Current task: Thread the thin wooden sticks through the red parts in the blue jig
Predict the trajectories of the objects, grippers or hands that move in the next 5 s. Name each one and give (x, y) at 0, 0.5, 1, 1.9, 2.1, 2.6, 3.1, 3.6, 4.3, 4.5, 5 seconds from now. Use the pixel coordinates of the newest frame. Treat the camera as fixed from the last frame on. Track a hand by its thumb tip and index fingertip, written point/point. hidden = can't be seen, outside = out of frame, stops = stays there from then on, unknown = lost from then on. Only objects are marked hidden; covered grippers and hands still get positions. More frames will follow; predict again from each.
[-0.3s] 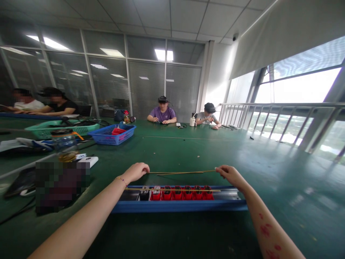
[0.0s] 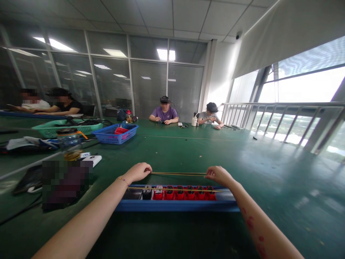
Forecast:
thin wooden stick: (177, 173) (176, 173) (173, 174) (174, 174) (174, 175) (175, 174) (177, 175) (180, 171) (179, 187) stops
thin wooden stick: (181, 175) (176, 173) (173, 174) (174, 174) (174, 175) (175, 174) (177, 175) (180, 171) (179, 187) stops
thin wooden stick: (174, 190) (174, 190) (174, 189) (162, 172) (168, 172) (175, 174) (177, 175) (180, 171) (178, 187) stops
left hand: (150, 171)/(152, 173) (151, 172)/(151, 173) (141, 189)/(143, 187) (130, 167)/(130, 167) (138, 170)/(139, 171) (150, 173)/(154, 172) (149, 175)/(152, 176) (153, 173)/(154, 172) (147, 186)/(146, 185) (147, 187)/(146, 185) (147, 186)/(142, 190)
right hand: (206, 176)/(208, 177) (202, 174)/(199, 173) (203, 174)/(199, 175) (204, 168)/(200, 168) (203, 170)/(200, 171) (204, 174)/(200, 175) (206, 175)/(201, 174) (211, 174)/(208, 170) (214, 186)/(213, 185) stops

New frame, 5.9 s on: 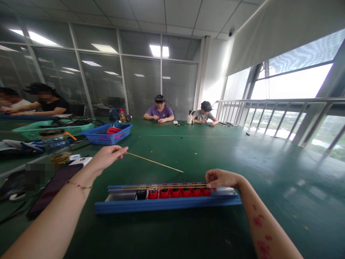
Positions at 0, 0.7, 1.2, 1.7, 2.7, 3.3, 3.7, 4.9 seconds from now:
thin wooden stick: (154, 162) (172, 170) (173, 171) (174, 171) (171, 172) (169, 171) (170, 172) (172, 173)
thin wooden stick: (167, 186) (177, 179) (186, 171) (176, 174) (171, 172) (169, 171) (170, 172) (172, 173)
thin wooden stick: (167, 189) (167, 189) (167, 189) (167, 189) (170, 188) (172, 179) (155, 172) (172, 173)
left hand: (128, 150)/(125, 156) (147, 171)/(147, 171) (147, 171)/(147, 172) (149, 169)/(147, 171) (141, 186)/(141, 183) (134, 173)/(134, 174) (123, 169)/(123, 170) (144, 174)/(147, 175)
right hand: (210, 187)/(209, 184) (209, 171)/(211, 177) (217, 159)/(219, 167) (202, 172)/(205, 172) (196, 172)/(198, 172) (197, 172)/(198, 171) (197, 169)/(198, 171) (200, 175)/(195, 173)

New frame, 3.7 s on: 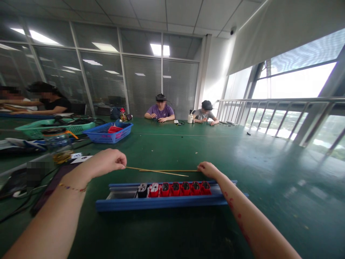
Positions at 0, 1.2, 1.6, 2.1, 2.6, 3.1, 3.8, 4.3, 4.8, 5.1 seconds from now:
thin wooden stick: (170, 170) (173, 172) (174, 166) (176, 175) (175, 183) (172, 183) (172, 183) (172, 179) (164, 163) (173, 169)
thin wooden stick: (170, 170) (173, 172) (174, 166) (176, 175) (175, 183) (172, 184) (172, 186) (170, 185) stops
thin wooden stick: (156, 171) (173, 172) (174, 166) (176, 175) (175, 185) (172, 185) (170, 187) stops
left hand: (125, 168)/(124, 168) (145, 173)/(148, 174) (152, 163)/(153, 168) (147, 176)/(149, 176) (145, 182)/(145, 183) (140, 180)/(135, 187) (140, 183)/(135, 189) (141, 174)/(140, 176) (134, 158)/(133, 158) (145, 168)/(145, 168)
right hand: (198, 168)/(199, 170) (201, 174)/(196, 172) (197, 171)/(197, 171) (209, 175)/(204, 175) (209, 184)/(208, 183) (209, 186)/(208, 183) (208, 183)/(209, 182) (208, 182)/(208, 182) (211, 187)/(210, 183) (211, 187)/(211, 186)

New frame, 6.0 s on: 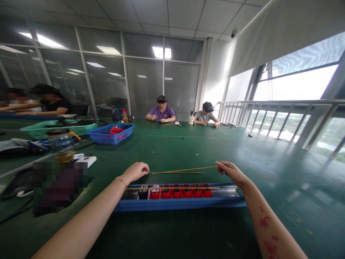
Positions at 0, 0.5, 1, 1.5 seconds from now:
thin wooden stick: (184, 170) (179, 173) (174, 173) (174, 173)
right hand: (218, 163)/(218, 171) (205, 172)/(208, 173) (198, 174)/(200, 172) (199, 173)/(198, 173)

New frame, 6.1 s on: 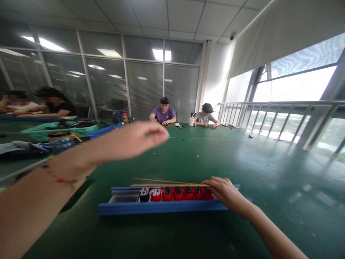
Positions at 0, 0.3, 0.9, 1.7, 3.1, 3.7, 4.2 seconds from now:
thin wooden stick: (170, 181) (180, 183) (175, 186) (176, 187) (174, 172) (174, 175) (174, 176)
thin wooden stick: (170, 185) (180, 183) (175, 186) (176, 187) (173, 187) (172, 188) (182, 177)
thin wooden stick: (170, 186) (180, 184) (175, 187) (176, 188) (171, 190) stops
left hand: (158, 147)/(160, 140) (164, 187)/(164, 179) (151, 181)/(150, 184) (149, 184)/(147, 190) (151, 173)/(150, 174) (150, 177)/(151, 178) (149, 177)/(151, 178)
right hand: (210, 187)/(202, 184) (210, 186)/(204, 184) (204, 189)/(197, 182) (205, 184)/(200, 180) (215, 188)/(218, 194) (216, 190)/(216, 192) (216, 169)/(214, 174)

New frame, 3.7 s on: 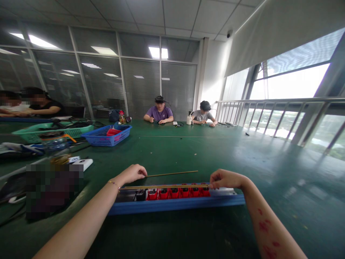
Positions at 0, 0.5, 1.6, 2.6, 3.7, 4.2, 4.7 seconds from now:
thin wooden stick: (168, 186) (179, 175) (173, 177) (173, 176) (174, 176) (168, 176) (168, 176)
thin wooden stick: (167, 188) (167, 188) (167, 188) (172, 189) (174, 176) (168, 176) (168, 176)
left hand: (146, 176)/(148, 177) (146, 177)/(148, 177) (149, 177)/(151, 177) (152, 190)/(149, 191) (155, 176)/(155, 177) (131, 175)/(136, 175) (138, 176)/(141, 177)
right hand: (212, 187)/(212, 190) (213, 167)/(211, 172) (196, 177)/(197, 175) (198, 175)/(196, 176) stops

